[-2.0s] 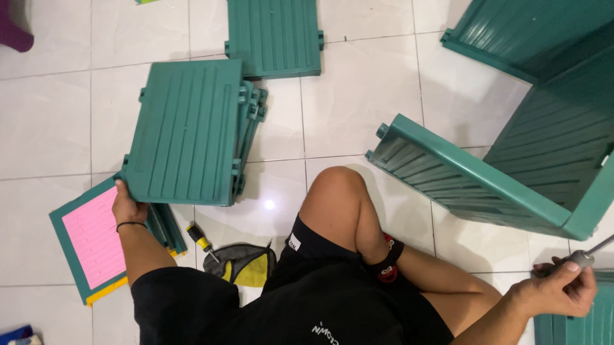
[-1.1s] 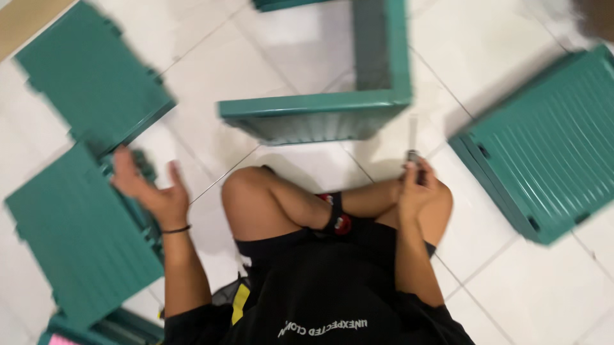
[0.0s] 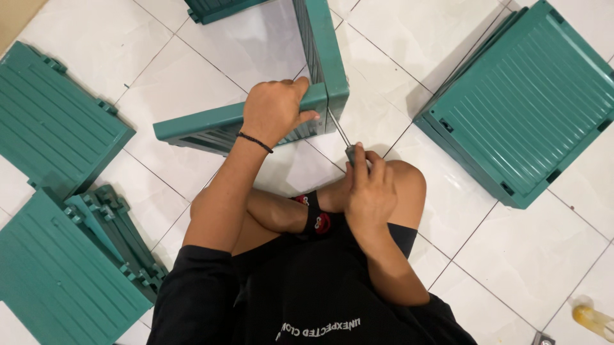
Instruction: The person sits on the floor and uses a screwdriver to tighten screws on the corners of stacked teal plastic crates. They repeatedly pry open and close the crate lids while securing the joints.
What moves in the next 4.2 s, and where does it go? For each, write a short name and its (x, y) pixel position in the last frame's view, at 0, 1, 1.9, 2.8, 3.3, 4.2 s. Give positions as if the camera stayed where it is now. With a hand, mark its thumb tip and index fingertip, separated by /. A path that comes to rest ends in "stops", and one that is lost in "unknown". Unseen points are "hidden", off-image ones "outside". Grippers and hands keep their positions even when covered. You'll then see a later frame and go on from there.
screwdriver with gray-green handle: (351, 150) (350, 142) (351, 138) (340, 131) (354, 127) (326, 140)
U-shaped teal plastic crate frame: (320, 56) (319, 54) (321, 50) (313, 43) stops
left hand: (317, 119)/(296, 97) (314, 118)/(296, 96) (312, 116)/(297, 91) (308, 109)/(295, 82) (309, 109)/(293, 85) (309, 112)/(298, 80)
right hand: (349, 165)/(359, 144) (346, 155)/(348, 127) (350, 154)/(347, 121) (336, 153)/(335, 114) (357, 148)/(344, 108) (318, 148)/(333, 112)

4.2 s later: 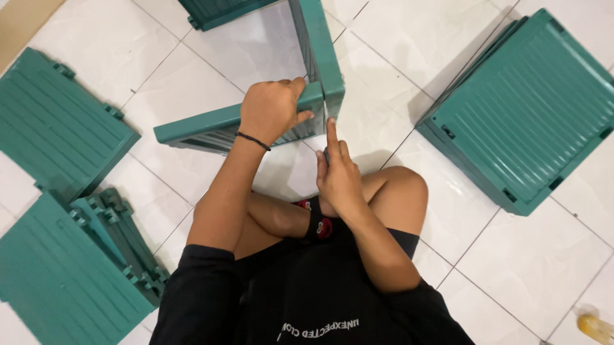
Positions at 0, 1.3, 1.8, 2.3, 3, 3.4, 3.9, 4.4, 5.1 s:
screwdriver with gray-green handle: (327, 146) (346, 131) (348, 121) (327, 137) (324, 131) (342, 120) (347, 169) (336, 129) (346, 110)
U-shaped teal plastic crate frame: (319, 53) (315, 47) (315, 48) (315, 50) (314, 43) (311, 42) (310, 39) (305, 30) (308, 30)
left hand: (310, 118)/(299, 87) (308, 111)/(290, 89) (306, 111)/(291, 87) (308, 112)/(293, 90) (307, 110)/(289, 88) (303, 107)/(285, 84) stops
right hand: (319, 153)/(334, 117) (333, 138)/(331, 101) (348, 128)/(335, 102) (323, 136)/(328, 105) (321, 131)/(326, 100) (340, 126)/(329, 98) (342, 171)/(348, 157) (334, 144)/(339, 115) (352, 135)/(344, 99)

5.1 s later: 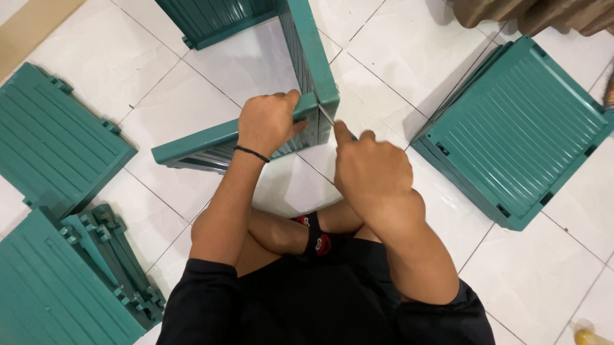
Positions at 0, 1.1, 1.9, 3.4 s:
screwdriver with gray-green handle: (345, 133) (352, 127) (339, 127) (323, 126)
left hand: (304, 126)/(290, 107) (301, 121)/(285, 101) (303, 120)/(286, 101) (311, 116)/(331, 64)
right hand: (352, 157)/(343, 122) (356, 145)/(345, 122) (335, 137)/(331, 114) (325, 137)/(324, 110)

